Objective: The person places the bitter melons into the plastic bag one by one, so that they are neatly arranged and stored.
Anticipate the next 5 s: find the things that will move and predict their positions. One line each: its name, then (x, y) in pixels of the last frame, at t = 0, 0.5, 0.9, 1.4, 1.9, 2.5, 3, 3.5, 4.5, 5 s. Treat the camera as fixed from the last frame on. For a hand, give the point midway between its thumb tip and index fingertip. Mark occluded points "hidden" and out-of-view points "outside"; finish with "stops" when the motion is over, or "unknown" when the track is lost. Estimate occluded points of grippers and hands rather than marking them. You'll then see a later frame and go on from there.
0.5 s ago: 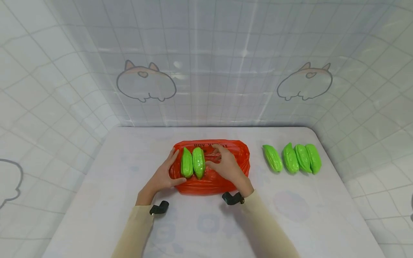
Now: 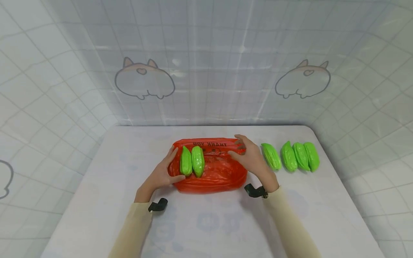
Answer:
green bitter melon: (271, 157) (271, 157) (271, 157) (263, 154) (261, 155) (260, 154) (259, 155) (260, 154) (255, 148) (240, 150)
right hand: (226, 144) (254, 141) (262, 148) (257, 153) (257, 155) (255, 154) (254, 156) (256, 155) (250, 149) (235, 151)

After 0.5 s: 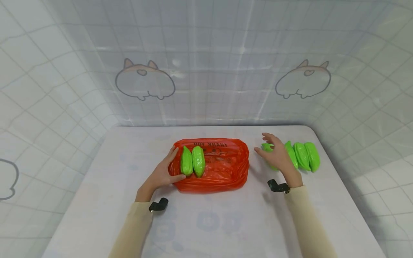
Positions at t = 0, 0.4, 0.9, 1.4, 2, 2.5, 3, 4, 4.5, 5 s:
green bitter melon: (268, 152) (268, 152) (263, 155) (261, 155) (260, 155) (259, 156) (260, 155) (254, 149) (240, 151) (228, 156)
right hand: (255, 142) (262, 148) (257, 154) (257, 155) (255, 155) (255, 156) (256, 155) (250, 150) (235, 152) (222, 157)

